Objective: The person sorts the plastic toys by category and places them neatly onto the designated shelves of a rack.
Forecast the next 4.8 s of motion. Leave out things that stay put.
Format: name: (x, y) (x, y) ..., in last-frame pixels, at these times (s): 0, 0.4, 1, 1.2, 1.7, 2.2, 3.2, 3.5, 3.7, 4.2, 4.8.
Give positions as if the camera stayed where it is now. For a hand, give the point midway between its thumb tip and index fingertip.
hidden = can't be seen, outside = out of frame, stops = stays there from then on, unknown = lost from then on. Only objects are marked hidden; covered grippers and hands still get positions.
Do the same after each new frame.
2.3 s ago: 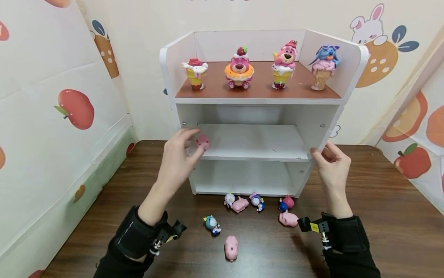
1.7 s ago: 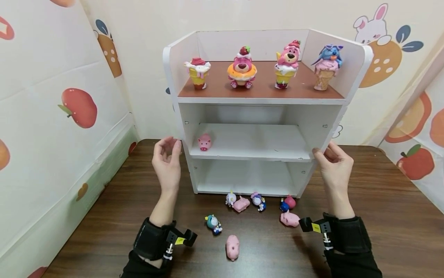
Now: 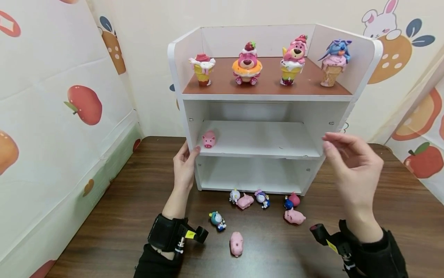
pink toy pig: (246, 202) (246, 202) (246, 202) (246, 202) (243, 203) (243, 203) (248, 209) (249, 210) (249, 210) (248, 210) (250, 202)
right hand: (330, 141) (268, 174) (248, 192) (245, 193) (241, 198) (246, 203) (248, 213) (250, 214) (249, 213) (247, 215) (246, 207)

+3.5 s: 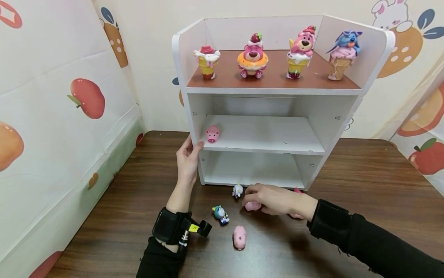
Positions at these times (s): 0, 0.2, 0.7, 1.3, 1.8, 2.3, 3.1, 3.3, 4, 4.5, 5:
pink toy pig: (253, 205) (253, 205) (251, 205) (253, 197) (253, 181) (253, 152) (244, 134) stops
right hand: (253, 209) (252, 208) (250, 210) (249, 202) (249, 184) (248, 156) (240, 135) (240, 134) (239, 134) (247, 133) (247, 166)

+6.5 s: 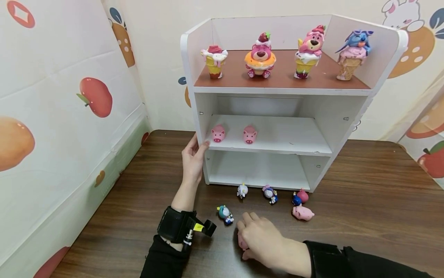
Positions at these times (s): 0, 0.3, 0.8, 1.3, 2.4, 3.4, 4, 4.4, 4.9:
pink toy pig: (242, 240) (242, 238) (241, 235) (240, 232) (251, 228) (251, 230) (260, 228) stops
right hand: (244, 251) (243, 248) (242, 238) (242, 242) (250, 231) (252, 234) (262, 232) stops

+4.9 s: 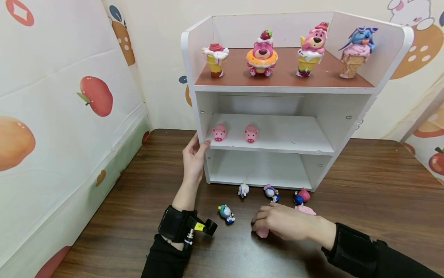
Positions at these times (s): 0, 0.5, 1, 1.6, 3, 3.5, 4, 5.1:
pink toy pig: (262, 230) (263, 222) (265, 224) (263, 222) (263, 223) (269, 212) (277, 191) (289, 139)
right hand: (261, 232) (262, 227) (262, 229) (262, 228) (262, 226) (266, 215) (272, 193) (285, 142)

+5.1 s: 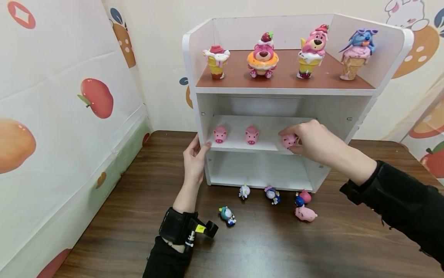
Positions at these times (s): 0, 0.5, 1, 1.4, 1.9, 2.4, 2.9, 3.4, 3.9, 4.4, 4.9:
pink toy pig: (306, 214) (306, 214) (306, 214) (306, 214) (306, 214) (306, 214) (307, 214) (306, 213) (304, 214) (295, 217) (293, 217)
right hand: (286, 143) (285, 138) (283, 137) (292, 136) (297, 163) (302, 200) (303, 209) (306, 217) (302, 215) (295, 222) (291, 215)

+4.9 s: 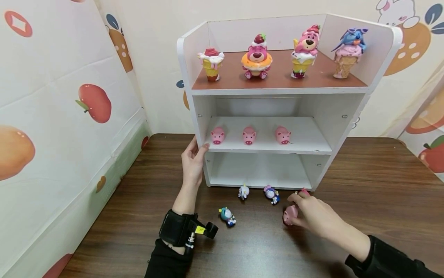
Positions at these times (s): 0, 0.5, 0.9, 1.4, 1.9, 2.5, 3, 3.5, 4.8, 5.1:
pink toy pig: (291, 215) (290, 215) (291, 213) (290, 212) (290, 211) (302, 195) (314, 173) (314, 144) hidden hidden
right hand: (289, 213) (289, 219) (291, 217) (289, 215) (290, 214) (302, 198) (313, 174) (315, 145) (315, 140) (315, 140)

